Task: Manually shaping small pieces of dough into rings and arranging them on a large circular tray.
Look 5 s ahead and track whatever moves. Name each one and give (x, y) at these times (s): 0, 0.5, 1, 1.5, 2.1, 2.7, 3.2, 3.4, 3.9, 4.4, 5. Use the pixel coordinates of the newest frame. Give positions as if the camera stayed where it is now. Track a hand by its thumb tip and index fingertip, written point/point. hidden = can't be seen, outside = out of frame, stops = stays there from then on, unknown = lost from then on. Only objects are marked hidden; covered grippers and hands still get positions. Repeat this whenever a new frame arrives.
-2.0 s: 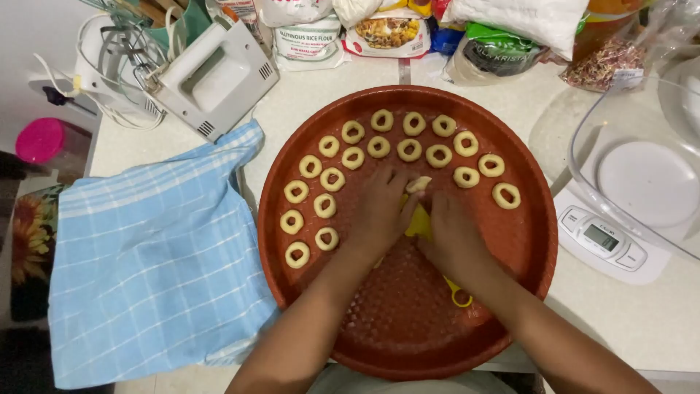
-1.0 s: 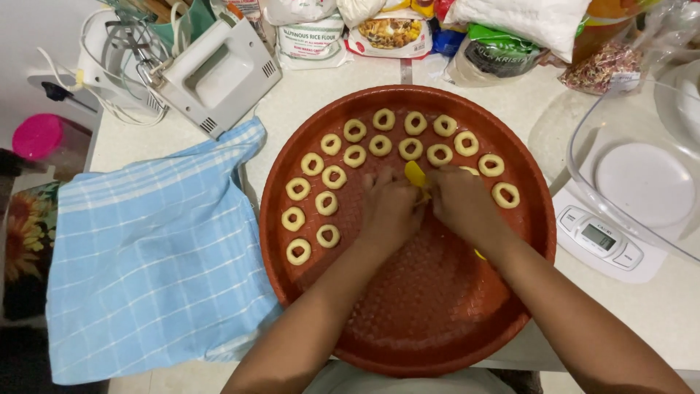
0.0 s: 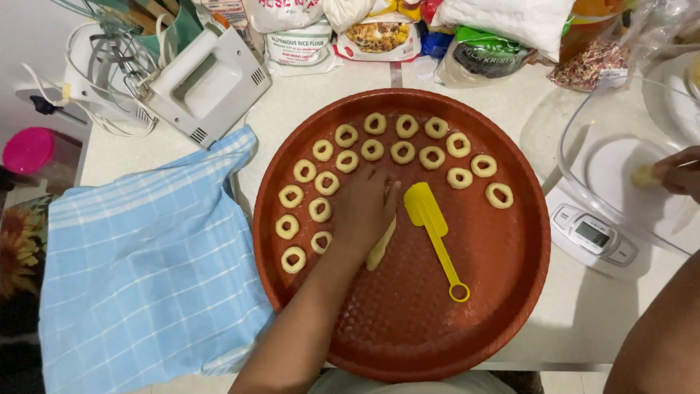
small lump of dough: (645, 175) (646, 174) (646, 174) (646, 174) (646, 174) (646, 174) (646, 174) (646, 174) (645, 177) (423, 173) (389, 167)
left hand: (398, 186)/(388, 184) (395, 193)/(386, 190) (393, 194)/(384, 190) (389, 194)/(381, 190) (390, 194)/(379, 191) (391, 192)/(382, 187) (391, 189)/(382, 186) (387, 184)/(381, 186) (394, 180)/(389, 181) (409, 181)/(410, 184) (394, 174)/(392, 162)
right hand: (656, 159)/(662, 153) (413, 184)/(414, 183) (411, 188)/(411, 186) (411, 187)/(409, 186) (412, 188)/(406, 184) (412, 189)/(405, 185) (414, 177)/(412, 174) (546, 117)/(537, 119) (629, 190)/(637, 169) (421, 183)/(418, 151) (416, 175)/(409, 160)

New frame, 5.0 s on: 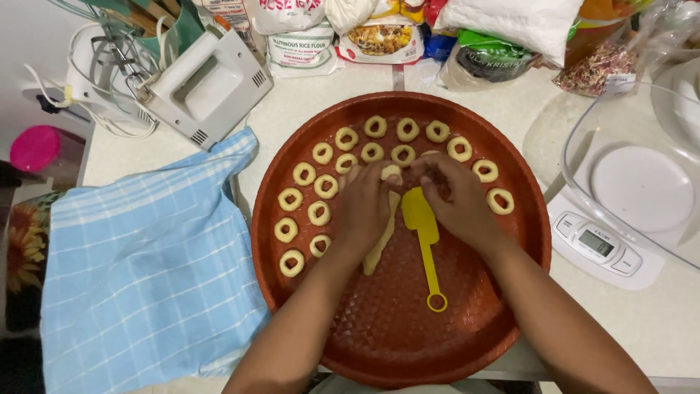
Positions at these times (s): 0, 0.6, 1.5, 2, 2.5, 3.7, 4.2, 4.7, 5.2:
yellow plastic spatula: (424, 245) (425, 249) (427, 265) (417, 264) stops
small lump of dough: (392, 173) (439, 176) (433, 179) (430, 181) hidden (414, 182) (423, 179) (411, 177) (402, 199)
left hand: (397, 180)/(395, 167) (421, 219)/(417, 169) (394, 224)/(406, 217) (398, 194)/(405, 189) (402, 197)/(408, 192) (406, 188)/(403, 207) (406, 179)/(400, 209) (406, 179)/(405, 197) (415, 192)/(408, 212)
right hand: (420, 182)/(413, 166) (433, 188)/(430, 167) (424, 220)/(414, 209) (423, 179)/(415, 179) (503, 140)/(474, 193) (407, 197)/(397, 174) (428, 186)/(411, 173) (421, 172)/(410, 153) (414, 186)/(409, 187)

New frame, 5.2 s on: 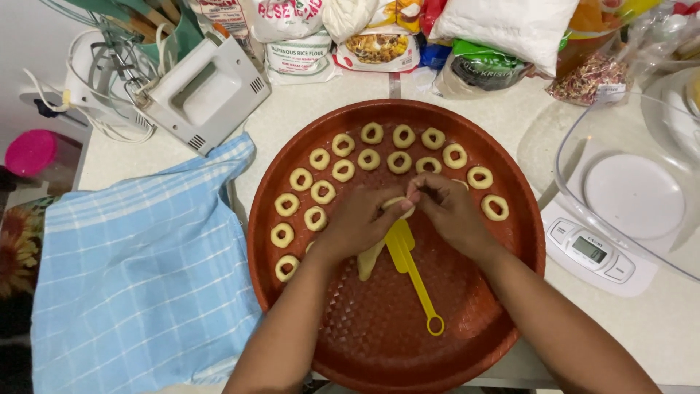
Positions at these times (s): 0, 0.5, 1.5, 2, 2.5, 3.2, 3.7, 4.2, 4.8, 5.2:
small lump of dough: (398, 206) (370, 189) (638, 189) (619, 159) stops
white digital kitchen scale with clear bowl: (618, 218) (618, 218) (618, 218) (618, 218) (618, 218) (618, 218) (618, 218) (621, 219) (591, 178) (599, 185)
left hand: (410, 198)/(404, 218) (380, 184)/(375, 205) (398, 189)/(393, 192) (381, 183)/(382, 188) (361, 169)/(362, 172) (344, 149)/(343, 155) (346, 148)/(345, 155) (364, 156)/(360, 152) stops
right hand: (410, 193)/(404, 194) (403, 190)/(399, 185) (647, 176)/(651, 169) (438, 142)/(435, 135) (416, 157)/(411, 148) (435, 124)/(429, 120) (474, 100)/(470, 95) (667, 278)/(675, 257) (634, 211)/(655, 196) (637, 226)/(643, 213)

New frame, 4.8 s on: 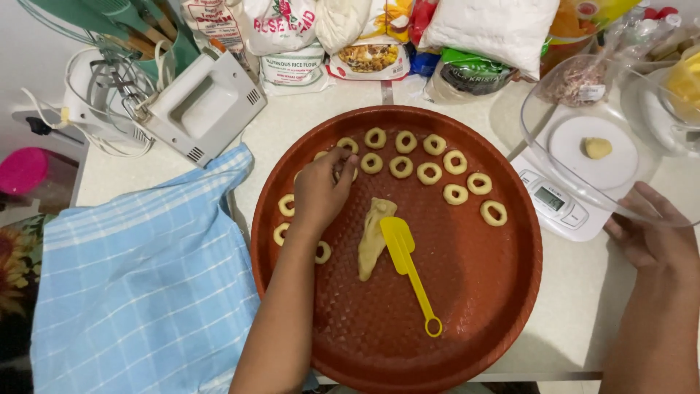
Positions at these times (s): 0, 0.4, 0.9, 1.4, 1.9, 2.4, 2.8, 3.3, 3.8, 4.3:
left hand: (356, 158)/(353, 158) (355, 159)/(352, 159) (348, 158)/(349, 162) (339, 152)/(341, 157) (339, 153)/(341, 157) (338, 153)/(339, 155) (336, 152)/(339, 155) (335, 152)/(338, 156) (331, 152)/(334, 156) (374, 170)/(365, 167)
right hand: (620, 201)/(638, 186) (624, 216)/(628, 203) (667, 81)/(655, 68) (407, 143)/(398, 131) (429, 133)/(420, 120) (438, 127)/(431, 113) stops

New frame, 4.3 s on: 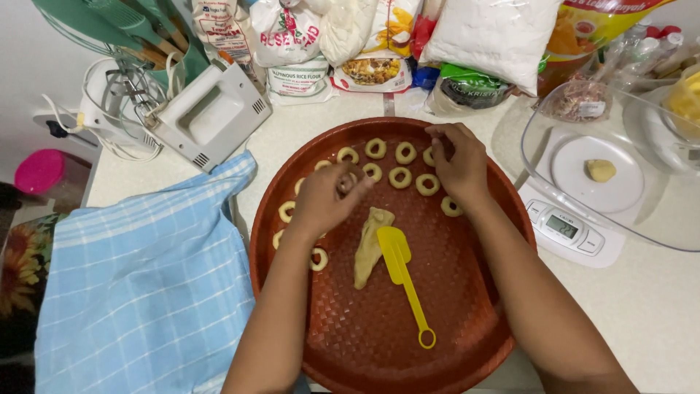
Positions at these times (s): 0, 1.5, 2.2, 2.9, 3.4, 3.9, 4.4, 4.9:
yellow plastic spatula: (406, 281) (406, 281) (406, 281) (406, 281) (411, 294) (449, 260) (424, 234) (424, 236)
small lump of dough: (599, 170) (599, 170) (599, 170) (484, 137) (391, 208) (389, 210) stops
long strip of dough: (369, 247) (369, 253) (368, 252) (348, 276) stops
left hand: (371, 181)/(363, 178) (381, 219)/(383, 214) (390, 218)/(379, 222) (387, 233)/(376, 231) (391, 224)/(395, 196) (389, 221)/(385, 214) stops
right hand: (438, 139)/(428, 129) (414, 149)/(406, 140) (595, 110)/(596, 99) (481, 164)/(478, 134) (400, 263)/(419, 250) (419, 244)/(420, 230) (401, 199)/(399, 205) (403, 200)/(402, 204)

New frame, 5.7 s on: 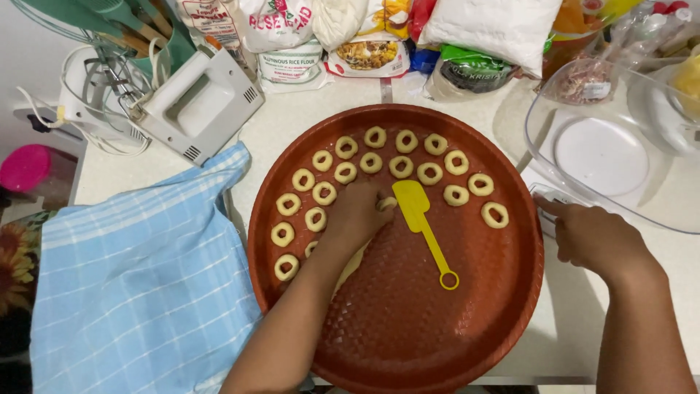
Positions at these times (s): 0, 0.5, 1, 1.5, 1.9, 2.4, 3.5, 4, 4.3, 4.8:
small lump of dough: (387, 204) (387, 203) (386, 202) (386, 184) (470, 139) hidden (604, 153) stops
left hand: (389, 207)/(370, 211) (387, 208)/(371, 211) (389, 209)/(380, 209) (389, 192)/(385, 178) (405, 191)/(396, 165) (394, 207)/(366, 208) (376, 232)/(372, 221) (364, 227)/(365, 216) (368, 232)/(365, 218) (373, 261)/(353, 237)
right hand: (579, 249)/(535, 202) (582, 210)/(554, 199) (493, 200)/(491, 185) (394, 166)/(390, 163) (478, 140)/(477, 128) (571, 107)/(577, 104) (401, 164)/(394, 152) (405, 162)/(399, 149) (404, 164)/(395, 153) (398, 168)/(420, 176)

